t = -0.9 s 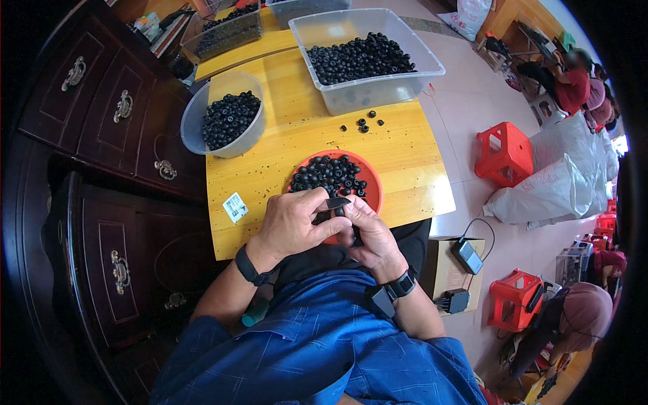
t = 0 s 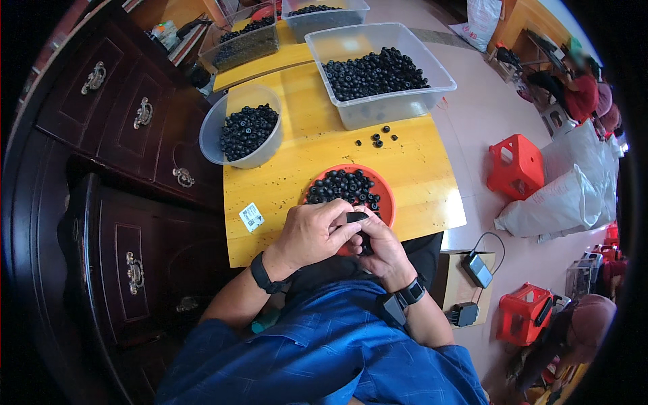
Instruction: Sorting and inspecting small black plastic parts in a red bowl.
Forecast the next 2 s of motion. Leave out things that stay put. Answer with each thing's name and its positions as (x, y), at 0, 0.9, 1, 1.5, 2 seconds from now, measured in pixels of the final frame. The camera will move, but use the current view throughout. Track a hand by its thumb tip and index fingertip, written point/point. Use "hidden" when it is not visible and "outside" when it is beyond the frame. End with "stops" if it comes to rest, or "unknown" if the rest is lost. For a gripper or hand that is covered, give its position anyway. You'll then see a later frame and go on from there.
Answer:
small flat black tool: (355, 217) (366, 234) (361, 225) (359, 226) (357, 233)
handful of small black plastic parts: (366, 244) (376, 235) (374, 238) (370, 246) (370, 247)
left hand: (355, 223)/(351, 211) (362, 241)/(361, 226) (356, 233)/(357, 219) (354, 228)/(359, 214) (351, 223)/(354, 215)
right hand: (361, 210)/(355, 215) (382, 201)/(368, 198) (379, 203)/(364, 202) (362, 218)/(353, 216) (365, 215)/(352, 209)

